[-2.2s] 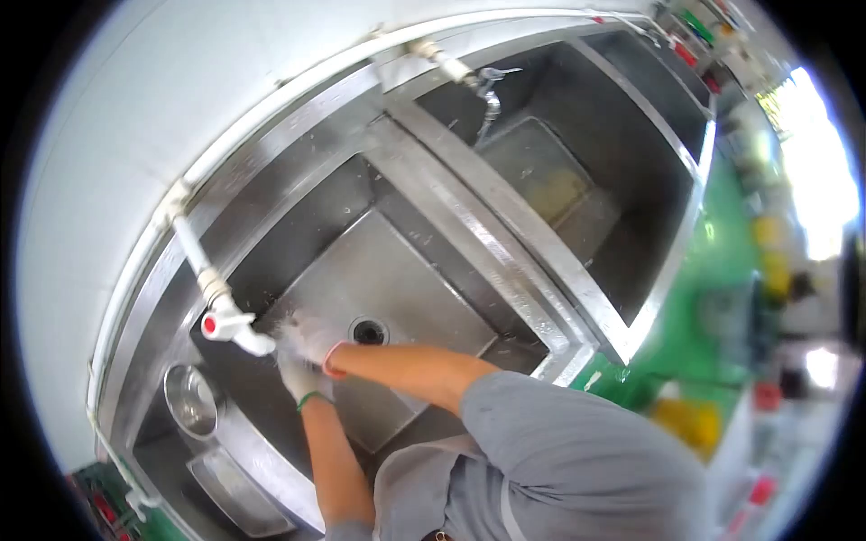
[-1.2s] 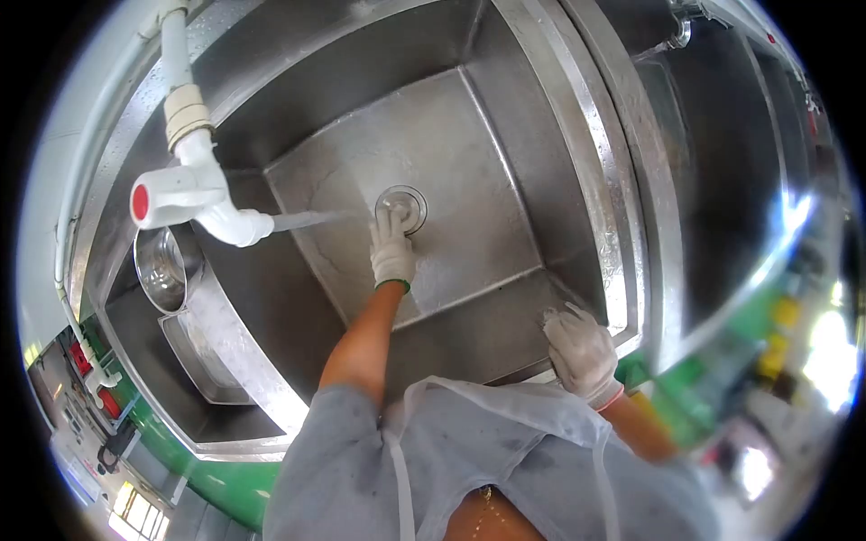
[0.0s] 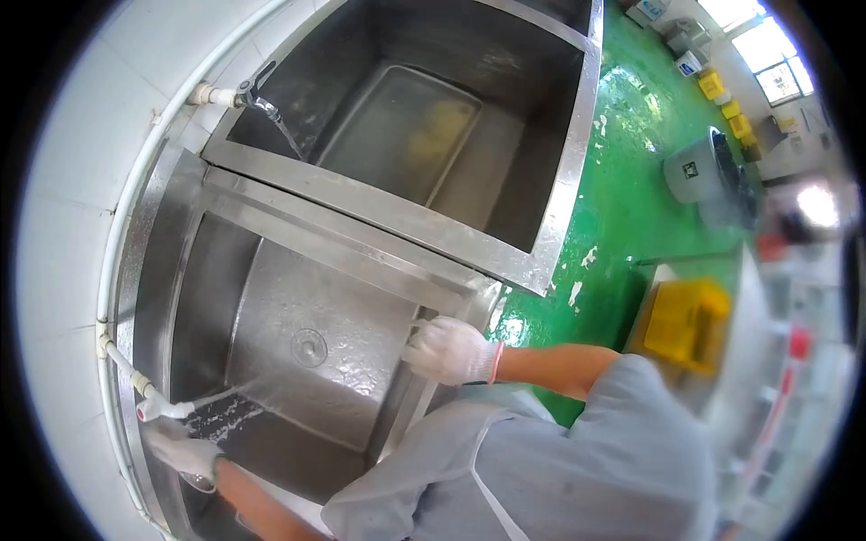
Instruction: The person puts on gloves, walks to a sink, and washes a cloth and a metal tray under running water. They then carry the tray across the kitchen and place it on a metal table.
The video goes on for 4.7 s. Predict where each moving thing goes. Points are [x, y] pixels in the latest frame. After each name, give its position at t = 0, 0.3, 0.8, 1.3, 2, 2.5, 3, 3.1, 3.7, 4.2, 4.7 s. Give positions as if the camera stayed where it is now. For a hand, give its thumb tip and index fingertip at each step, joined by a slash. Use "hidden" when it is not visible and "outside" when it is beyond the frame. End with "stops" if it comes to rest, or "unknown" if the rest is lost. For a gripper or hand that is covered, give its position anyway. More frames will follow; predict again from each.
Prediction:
large rectangular metal tray: [402, 138] [402, 138] [402, 138] [402, 138] [402, 138] [404, 132] [410, 143] [421, 140] [484, 107] [483, 0] [490, 516]
white tap handle with red cap: [149, 410] [139, 394] [157, 412] stops
left hand: [163, 420]/[156, 412] [135, 389]/[137, 375] [150, 395]/[156, 389] [151, 397]/[156, 393] [386, 174]/[346, 158] [346, 172]/[326, 156] [331, 168]/[320, 157] [331, 166]/[320, 155] [331, 158]/[315, 151] [388, 269]/[402, 245] outside
right hand: [419, 366]/[425, 359] [420, 361]/[422, 354] [418, 361]/[417, 355] [521, 354]/[511, 351] [573, 153]/[565, 143] [453, 139]/[451, 140] [453, 179]/[452, 182] [465, 178]/[463, 181] [488, 119]/[488, 117] outside [598, 530]/[603, 531]

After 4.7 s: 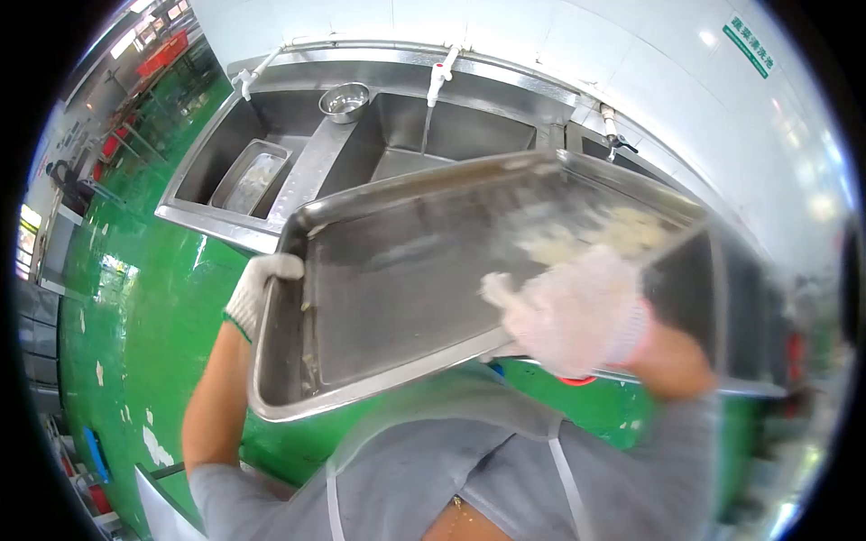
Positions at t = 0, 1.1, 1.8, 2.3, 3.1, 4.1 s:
large rectangular metal tray: [440, 270] [387, 203] [384, 194] [383, 194] [386, 190] [391, 183]
left hand: [302, 262]/[324, 256] [345, 196]/[332, 184] [334, 168]/[323, 154] [336, 162]/[324, 156] [339, 158]/[328, 152] [346, 149]/[335, 146]
right hand: [510, 308]/[531, 292] [472, 226]/[463, 224] [420, 210]/[424, 207] [434, 228]/[443, 230] [464, 214]/[462, 219] [359, 220]/[357, 217]

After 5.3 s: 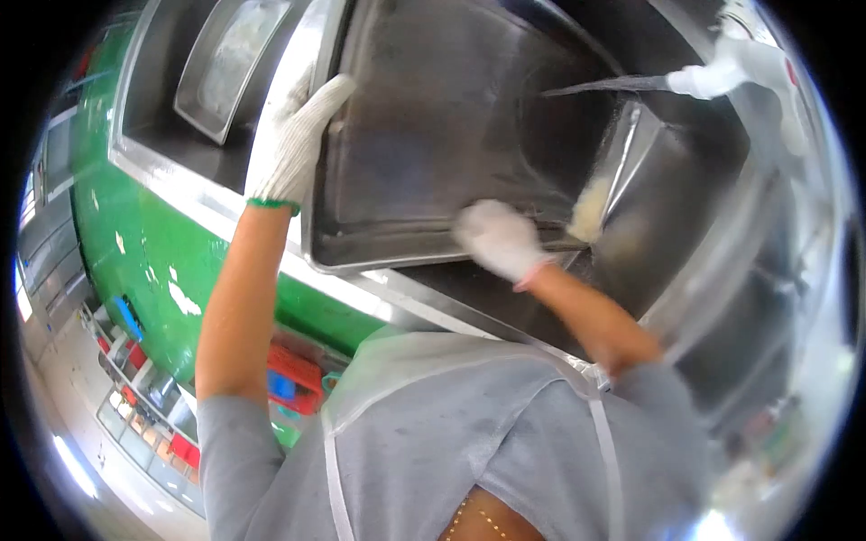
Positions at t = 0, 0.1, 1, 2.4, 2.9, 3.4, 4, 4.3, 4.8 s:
large rectangular metal tray: [467, 122] [478, 112] [479, 107] [489, 95] [481, 95] [473, 86] [456, 118] [487, 138] [428, 339]
left hand: [349, 87]/[342, 72] [344, 89]/[340, 73] [337, 120]/[334, 87] [315, 83]/[327, 79] [316, 82]/[330, 91] [317, 81]/[326, 81] [329, 97]/[324, 76] [342, 155]/[341, 103] outside
right hand: [471, 235]/[476, 232] [391, 224]/[403, 222] [482, 6]/outside outside outside [329, 94]/[334, 88] [544, 224]/[547, 227] [436, 272]/[412, 253] [513, 303]/[501, 270]

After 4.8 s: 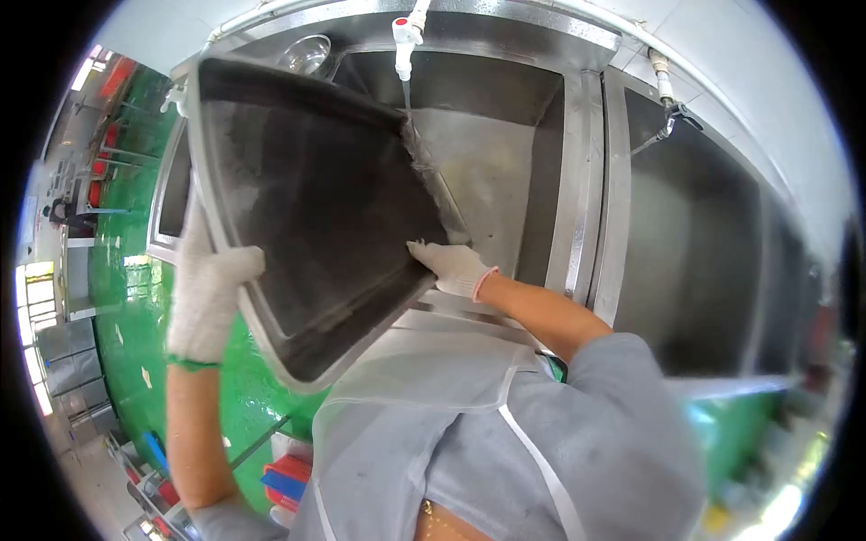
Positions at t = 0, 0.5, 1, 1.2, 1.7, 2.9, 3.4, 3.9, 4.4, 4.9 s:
large rectangular metal tray: [318, 210] [236, 213] [343, 274] [350, 248] [348, 240] [354, 235] [346, 240] [351, 235] [353, 231] [352, 248]
left hand: [250, 258]/[224, 165] [92, 222]/[99, 139] [273, 385]/[249, 350] [299, 374]/[281, 355] [302, 361]/[287, 351] [303, 357]/[289, 351] [297, 353]/[288, 348] [283, 341]/[275, 333] [289, 331]/[282, 322] [276, 344]/[270, 337]
right hand: [433, 268]/[411, 244] [364, 304]/[360, 246] [445, 281]/[432, 281] [442, 261]/[422, 253] [344, 236]/[336, 221] [449, 177]/[457, 171] [364, 250]/[345, 231] [277, 276]/[268, 267] [339, 125]/[362, 97] [267, 193]/[282, 177]

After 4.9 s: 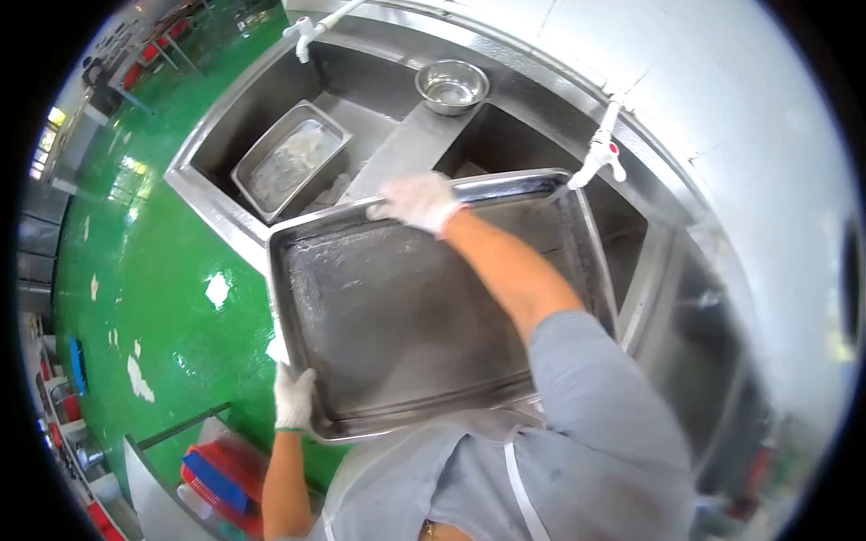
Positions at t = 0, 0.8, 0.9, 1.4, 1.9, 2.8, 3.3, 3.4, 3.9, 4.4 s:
large rectangular metal tray: [433, 308] [443, 299] [442, 302] [449, 307] [555, 323] [564, 320] [563, 322] [562, 319] [569, 330] [578, 331]
left hand: [313, 375]/[303, 362] [315, 396]/[305, 384] [318, 395]/[309, 384] [306, 367]/[298, 357] [401, 257]/[393, 261] [541, 266]/[559, 242] [600, 313]/[608, 283] [585, 359]/[602, 338] [580, 262]/[586, 232] [642, 410]/[661, 409]
right hand: [378, 212]/[395, 201] [585, 306]/[585, 308] [556, 318]/[555, 325] [596, 312]/[597, 300] [647, 404]/[653, 397] [603, 447]/[607, 449] stops

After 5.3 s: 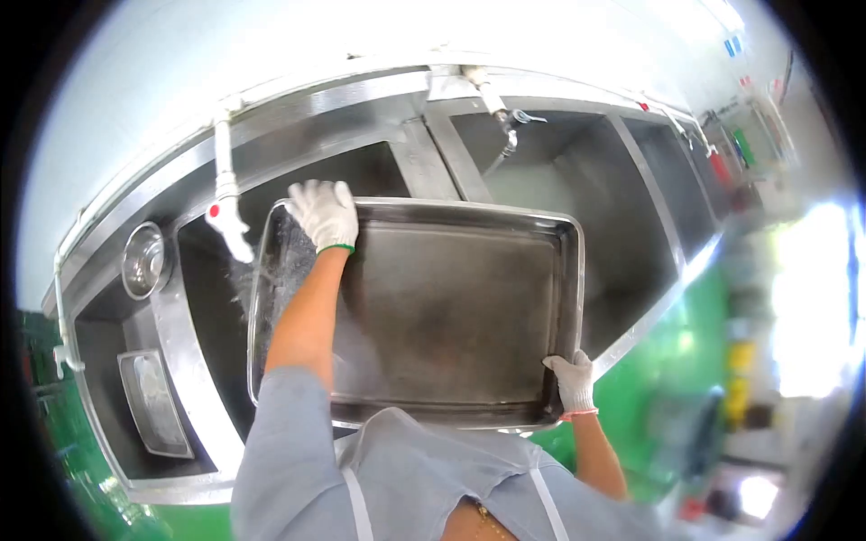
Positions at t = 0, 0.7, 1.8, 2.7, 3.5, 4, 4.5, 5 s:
large rectangular metal tray: [422, 311] [426, 312] [407, 302] [407, 307] [433, 294] [453, 306] [395, 329] [319, 430]
left hand: [347, 189]/[331, 186] [505, 226]/[508, 198] [276, 278]/[278, 252] [484, 429]/[489, 415] [514, 404]/[531, 375] [552, 187]/[547, 151] [498, 436]/[493, 378] [397, 499]/[384, 482]
right hand: [551, 358]/[555, 354] [552, 360]/[556, 355] [540, 355]/[547, 348] [543, 356]/[548, 351] [537, 332]/[542, 333] [527, 363]/[533, 361] [486, 364]/[493, 361] [445, 403]/[469, 397]

